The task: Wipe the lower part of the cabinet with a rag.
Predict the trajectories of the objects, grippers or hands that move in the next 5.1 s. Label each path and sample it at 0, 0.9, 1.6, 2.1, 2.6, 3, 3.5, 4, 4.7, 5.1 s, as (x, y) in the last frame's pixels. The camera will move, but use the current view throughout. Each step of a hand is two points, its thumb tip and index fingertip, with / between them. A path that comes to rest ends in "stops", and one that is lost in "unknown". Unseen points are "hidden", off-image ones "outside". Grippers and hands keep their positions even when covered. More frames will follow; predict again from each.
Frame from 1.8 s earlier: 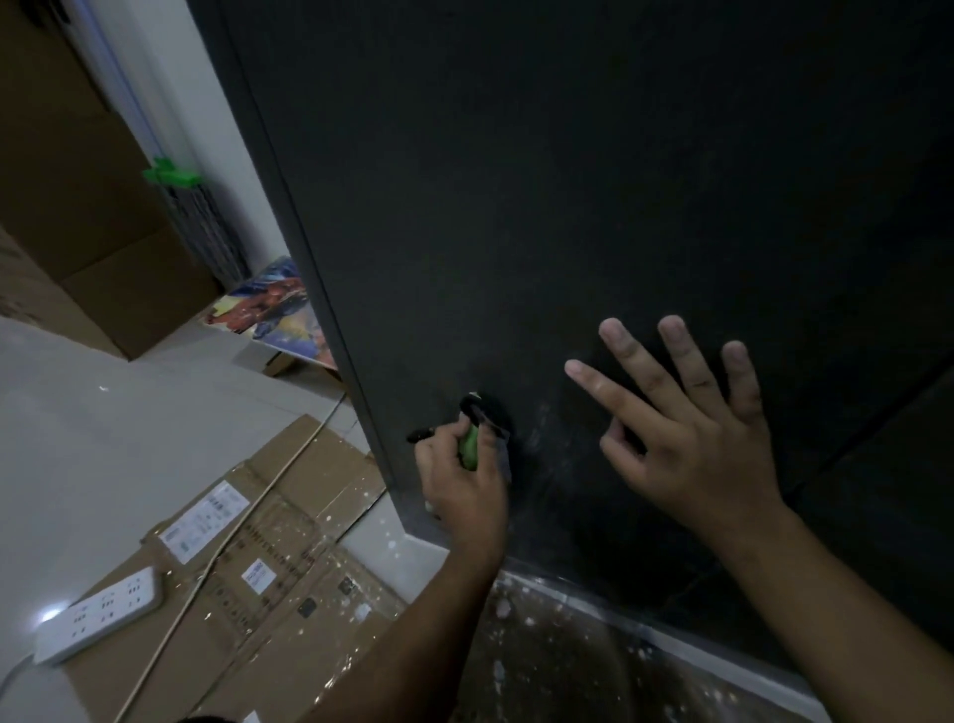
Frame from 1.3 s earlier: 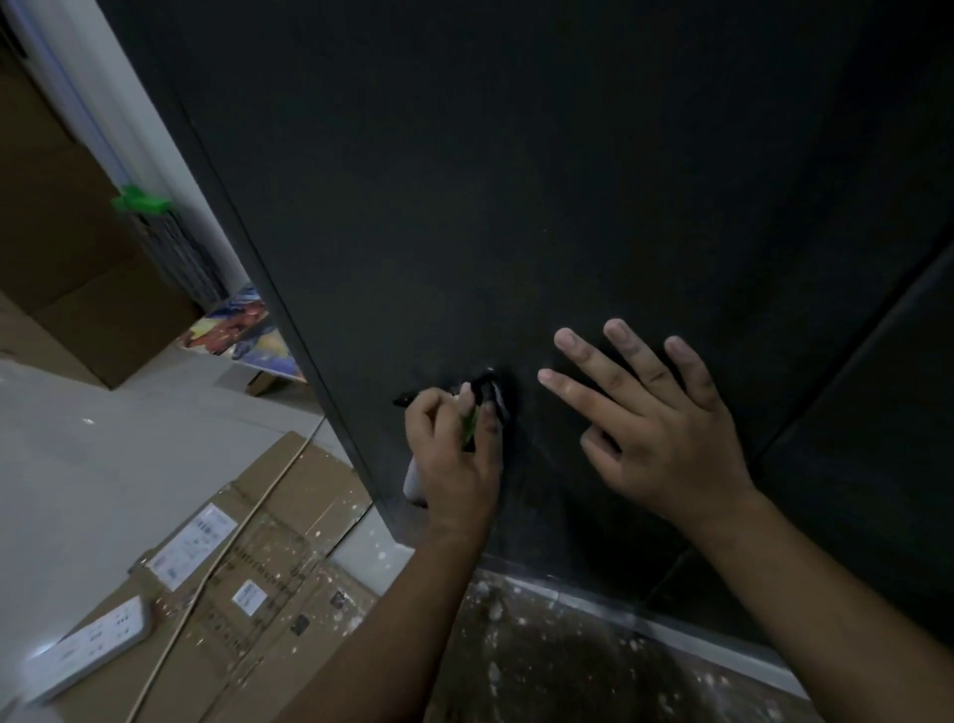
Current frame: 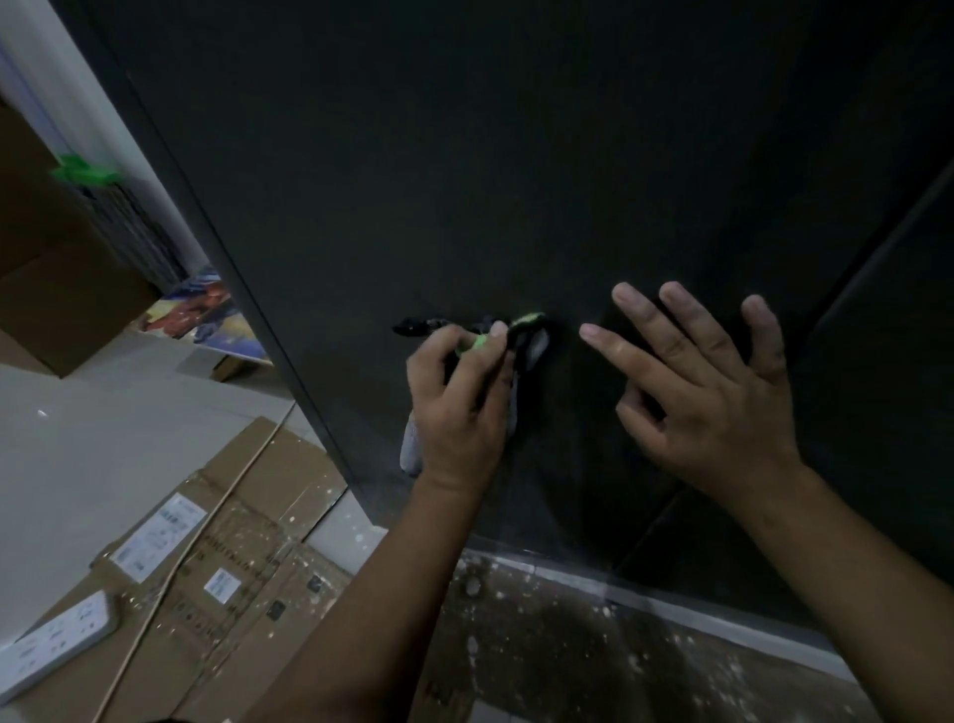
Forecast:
green and gray rag: (489, 358) (686, 413) (701, 420) (632, 480) (445, 460) (474, 467) (342, 439) (357, 456) (347, 471) (380, 510)
left hand: (497, 353)/(492, 334) (704, 418)/(713, 393) (703, 428)/(720, 405) (643, 509)/(659, 473) (445, 458)/(441, 456) (468, 455)/(464, 449) (340, 433)/(342, 437) (336, 440)/(334, 438) (322, 455)/(325, 455) (365, 495)/(362, 498)
right hand: (633, 366)/(599, 311) (801, 392)/(833, 312) (794, 402)/(840, 319) (701, 431)/(715, 343) (607, 421)/(592, 335) (526, 429)/(494, 361) (490, 430)/(459, 367) (450, 413)/(414, 366) (455, 444)/(415, 394) (446, 476)/(421, 418)

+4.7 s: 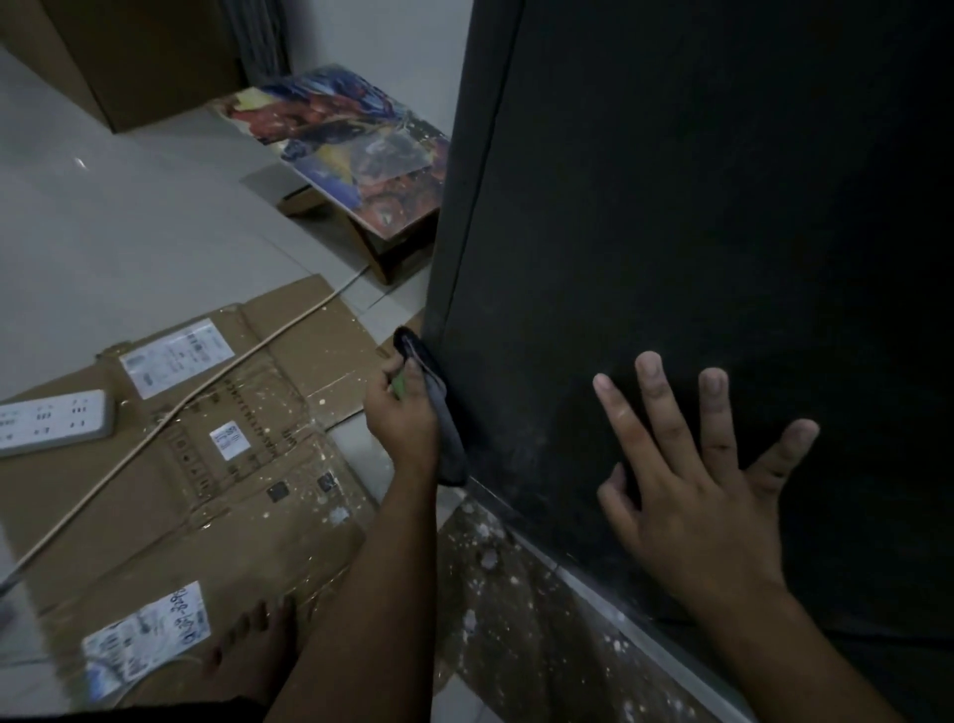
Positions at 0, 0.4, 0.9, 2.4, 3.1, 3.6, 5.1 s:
green and gray rag: (428, 397) (437, 449) (433, 352) (502, 448) (497, 408) (448, 487) (458, 512)
left hand: (407, 366)/(408, 366) (425, 425)/(422, 428) (437, 328)/(429, 321) (565, 447)/(565, 432) (390, 384)/(395, 365) (406, 379)/(420, 368) (408, 408)/(408, 401)
right hand: (629, 453)/(618, 368) (598, 486)/(591, 396) (547, 455)/(536, 352) (642, 491)/(612, 397) (513, 458)/(475, 398) (441, 481)/(411, 438) (475, 531)/(447, 496)

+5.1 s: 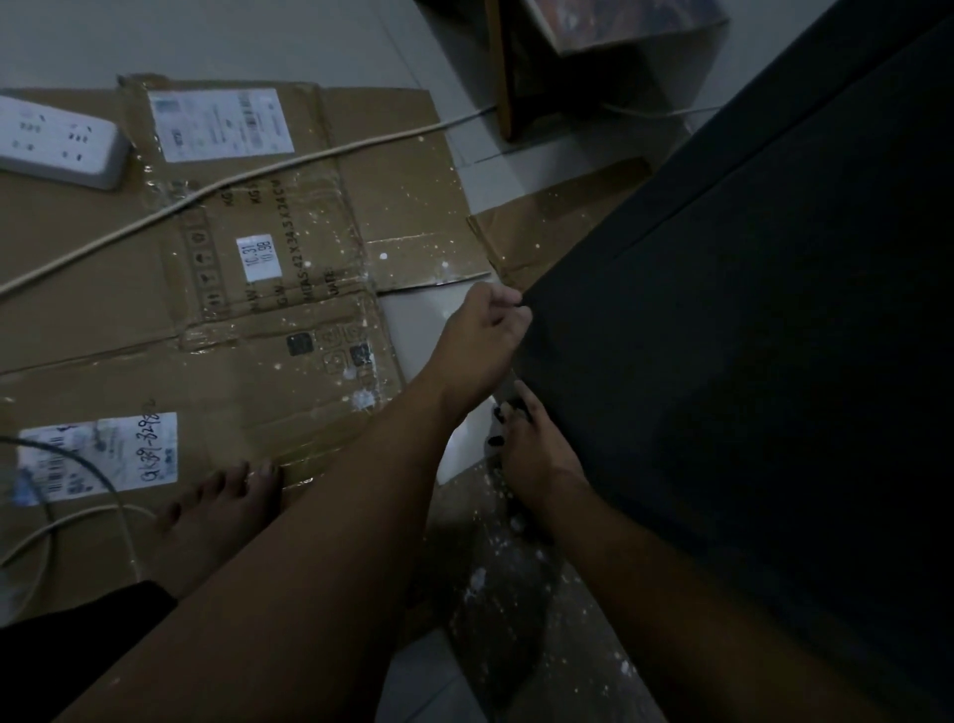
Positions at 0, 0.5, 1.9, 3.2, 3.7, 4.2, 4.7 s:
green and gray rag: (507, 455) (594, 536) (592, 578) outside (923, 653) hidden outside
left hand: (521, 305)/(519, 296) (541, 342)/(527, 315) (622, 418)/(553, 344) (677, 434)/(593, 379) unknown
right hand: (521, 486)/(498, 430) (592, 553)/(563, 481) (586, 611)/(571, 546) outside outside/(916, 541) unknown

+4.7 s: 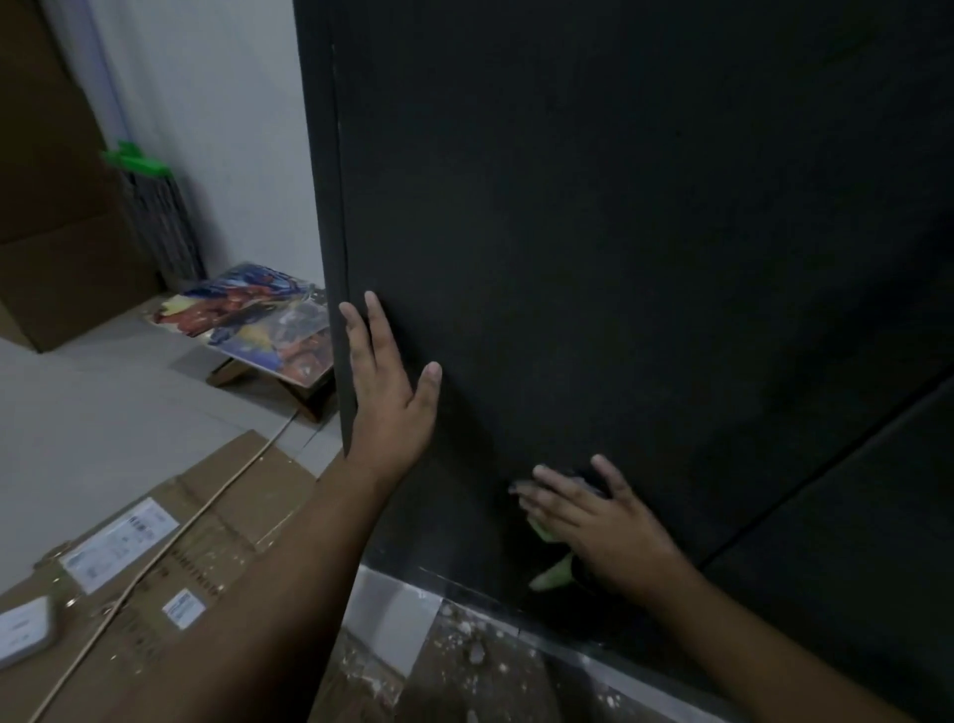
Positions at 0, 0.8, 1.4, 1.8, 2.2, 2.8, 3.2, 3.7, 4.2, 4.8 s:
green and gray rag: (552, 534) (708, 541) (685, 584) (651, 643) (577, 658) (538, 655) (540, 648) (447, 613) (401, 609) (527, 657)
left hand: (439, 358)/(370, 290) (572, 407)/(527, 329) (567, 458)/(549, 383) (538, 538)/(554, 483) (451, 539)/(458, 495) (425, 536)/(389, 499) (409, 525)/(364, 498) (345, 519)/(343, 492) (352, 537)/(349, 498) (393, 536)/(359, 507)
right hand: (587, 528)/(540, 489) (750, 539)/(708, 467) (728, 579)/(680, 532) (684, 661)/(633, 615) (602, 660)/(564, 619) (560, 671)/(521, 631) (559, 670)/(524, 631) (467, 623)/(432, 588) (382, 587)/(361, 552) (553, 670)/(525, 645)

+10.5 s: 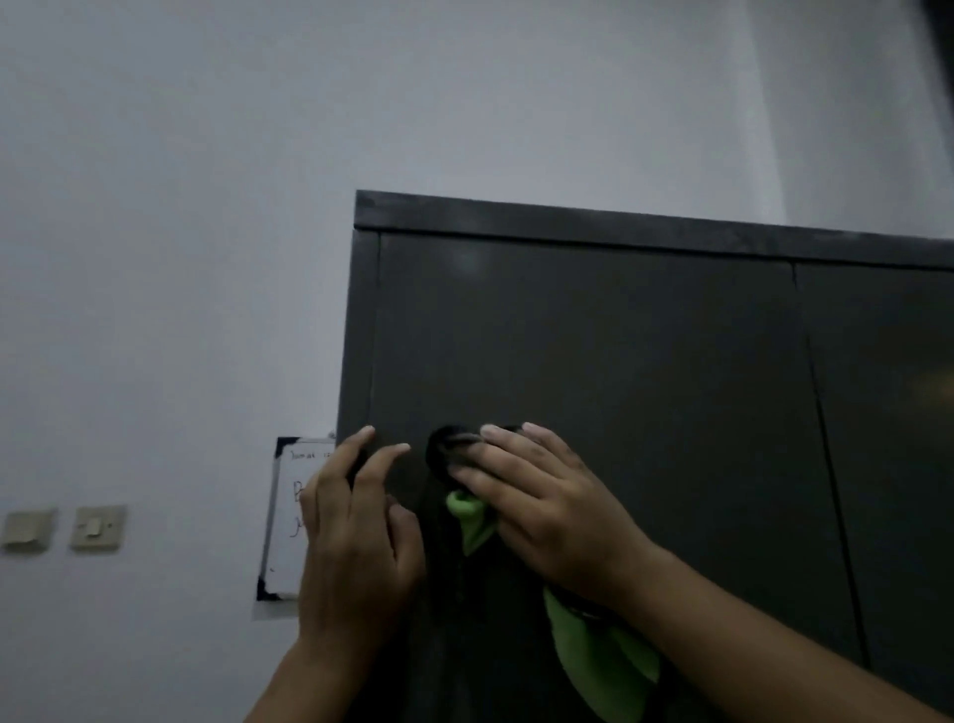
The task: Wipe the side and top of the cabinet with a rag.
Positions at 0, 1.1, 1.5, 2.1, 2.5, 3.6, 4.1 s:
green and gray rag: (522, 559) (423, 324) (427, 355) (492, 421) (671, 377) (799, 354) (728, 339)
left hand: (393, 498)/(396, 444) (384, 507)/(385, 445) (387, 510)/(385, 459) (388, 515)/(387, 461) (429, 489)/(435, 422) (737, 379)/(724, 333) (727, 365)/(716, 321)
right hand: (497, 493)/(463, 457) (389, 233)/(362, 188) (375, 283)/(344, 266) (457, 347)/(423, 319) (679, 299)/(670, 252) (815, 273)/(786, 231) (723, 270)/(674, 234)

